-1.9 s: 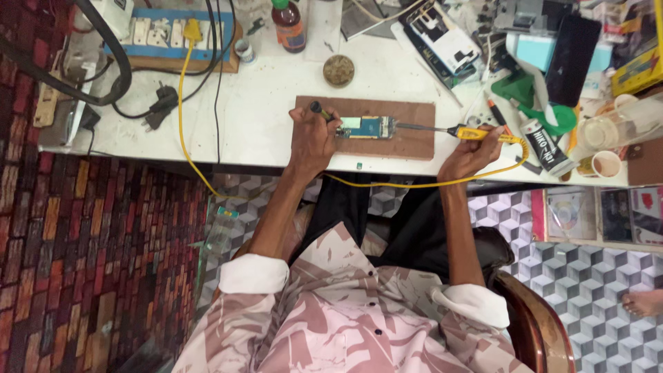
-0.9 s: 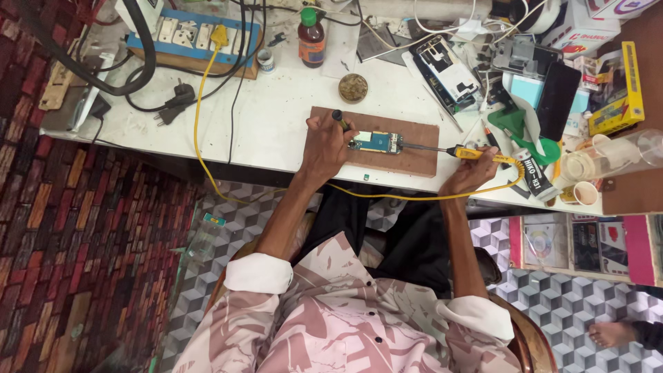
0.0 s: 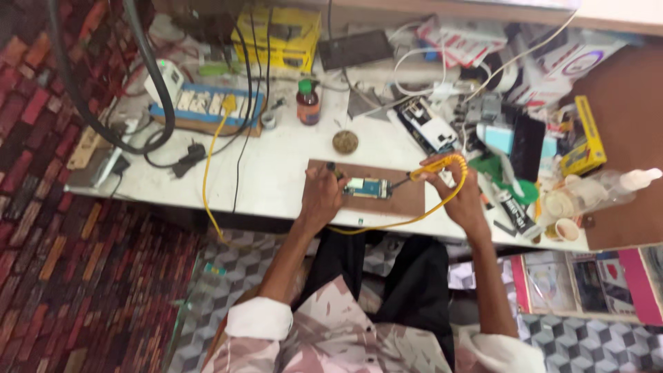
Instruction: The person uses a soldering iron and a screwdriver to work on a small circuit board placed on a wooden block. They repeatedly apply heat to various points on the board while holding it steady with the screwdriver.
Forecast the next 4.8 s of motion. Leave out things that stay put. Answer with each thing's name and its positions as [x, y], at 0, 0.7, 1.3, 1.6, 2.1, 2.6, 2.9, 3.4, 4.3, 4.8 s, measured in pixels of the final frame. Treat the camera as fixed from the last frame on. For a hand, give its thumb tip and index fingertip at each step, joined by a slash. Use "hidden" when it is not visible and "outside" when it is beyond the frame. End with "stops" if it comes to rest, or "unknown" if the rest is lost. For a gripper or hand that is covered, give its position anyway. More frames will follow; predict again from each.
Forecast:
yellow soldering iron: [428, 170] [451, 181] [436, 180] [439, 181] [451, 185] [462, 188] [455, 193] [456, 187] [443, 172] [458, 180]
green and black screwdriver: [338, 174] [336, 169] [334, 163] [336, 165] [335, 161] [338, 154] [338, 157] [342, 155] [340, 156] [336, 155]
left hand: [344, 180]/[339, 177] [343, 174]/[338, 169] [344, 170]/[340, 168] [344, 171]/[340, 169] [347, 166]/[341, 162] [347, 164]/[344, 161] [349, 166]/[346, 163] [351, 163]/[348, 162] [352, 162]/[349, 160] [346, 162]/[343, 161]
right hand: [424, 174]/[427, 168] [462, 181]/[465, 171] [435, 184]/[440, 176] [438, 185]/[440, 177] [463, 182]/[458, 182] [488, 194]/[474, 188] [481, 197]/[468, 193] [479, 184]/[465, 185] [444, 171]/[450, 164] [477, 182]/[464, 180]

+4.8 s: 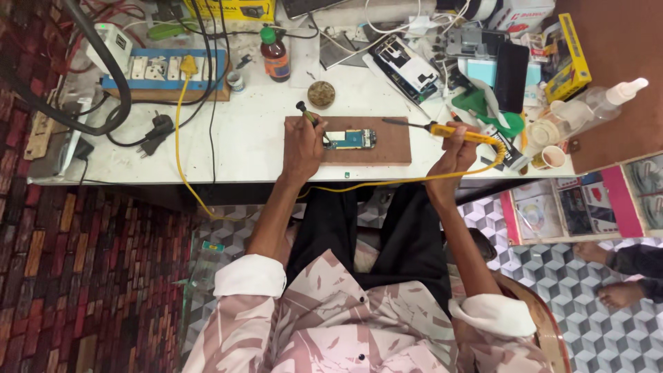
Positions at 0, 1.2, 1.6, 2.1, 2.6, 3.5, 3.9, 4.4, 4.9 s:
yellow soldering iron: [441, 130] [434, 133] [421, 118] [429, 126] [416, 137] [419, 146] [440, 144] [437, 145] [432, 145]
right hand: [461, 129]/[448, 129] [453, 123]/[438, 128] [430, 109]/[428, 111] [443, 122]/[441, 116] [414, 140]/[423, 134] [422, 150]/[423, 145] [466, 142]/[453, 140] [464, 146]/[449, 143] [459, 145]/[444, 145]

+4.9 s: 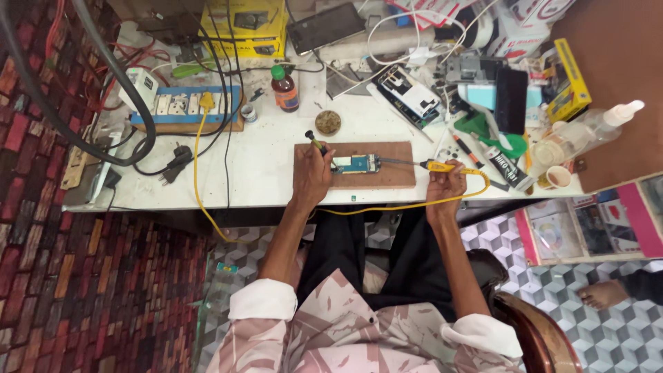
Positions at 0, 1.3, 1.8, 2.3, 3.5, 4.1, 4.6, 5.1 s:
yellow soldering iron: [437, 166] [446, 160] [436, 159] [438, 154] [416, 149] [411, 146] [409, 150] [415, 153]
right hand: [463, 165]/[449, 165] [477, 159]/[459, 160] [463, 153]/[450, 155] [462, 145]/[450, 151] [414, 145]/[427, 144] [405, 145]/[416, 141] [408, 148]/[412, 144] [415, 152]/[419, 151]

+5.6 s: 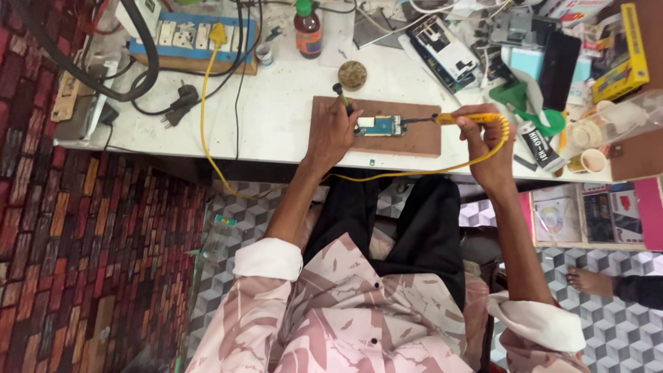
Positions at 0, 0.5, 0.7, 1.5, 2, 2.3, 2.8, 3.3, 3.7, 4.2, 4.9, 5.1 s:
yellow soldering iron: [454, 118] [453, 116] [457, 123] [460, 143] [464, 147] [474, 153] [482, 141] [480, 144] [477, 142] [475, 141] [473, 132] [474, 139]
green and black screwdriver: [345, 102] [344, 103] [343, 106] [339, 113] [333, 107] [322, 106] [328, 106] [348, 81] [336, 95] [342, 84] [339, 106] [341, 107]
left hand: [358, 113]/[350, 108] [356, 114]/[347, 113] [355, 116]/[346, 113] [351, 122]/[345, 116] [343, 113]/[344, 109] [331, 108]/[335, 108] [338, 115]/[339, 115] [357, 100]/[356, 87] [347, 105]/[348, 98] [346, 102]/[346, 95] [346, 111]/[346, 110] [350, 116]/[351, 114]
right hand: [459, 114]/[456, 111] [454, 117]/[453, 113] [463, 121]/[459, 117] [487, 141]/[468, 143] [491, 148]/[473, 146] [504, 155]/[488, 152] [511, 146]/[493, 146] [503, 144]/[489, 145] [501, 142]/[491, 142] [496, 141]/[486, 142] [490, 131]/[477, 136] [506, 137]/[488, 138]

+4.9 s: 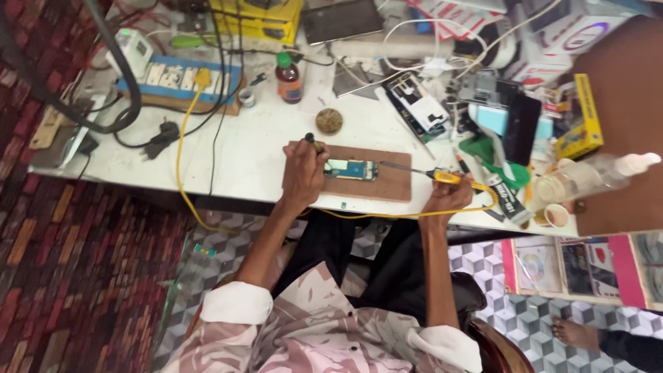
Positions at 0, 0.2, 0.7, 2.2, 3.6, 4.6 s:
yellow soldering iron: [444, 177] [445, 183] [439, 180] [437, 184] [433, 183] [413, 175]
right hand: [459, 177]/[448, 181] [473, 183]/[457, 183] [466, 179]/[449, 180] [461, 177]/[448, 181] [445, 180]/[439, 176] [419, 172]/[414, 171]

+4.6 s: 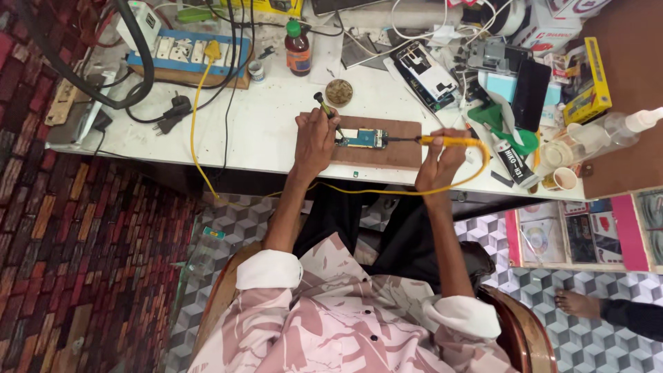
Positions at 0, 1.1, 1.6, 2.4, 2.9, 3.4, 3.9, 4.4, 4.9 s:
yellow soldering iron: [434, 140] [437, 137] [437, 141] [472, 135] [430, 108] [400, 95] [393, 101] [390, 102] [389, 105]
right hand: [441, 136]/[435, 137] [445, 132]/[443, 130] [439, 137]/[443, 139] [500, 144]/[483, 135] [448, 105]/[438, 103] [417, 96]/[409, 96] [406, 98]/[401, 99] [399, 103]/[394, 106] [399, 103]/[395, 101]

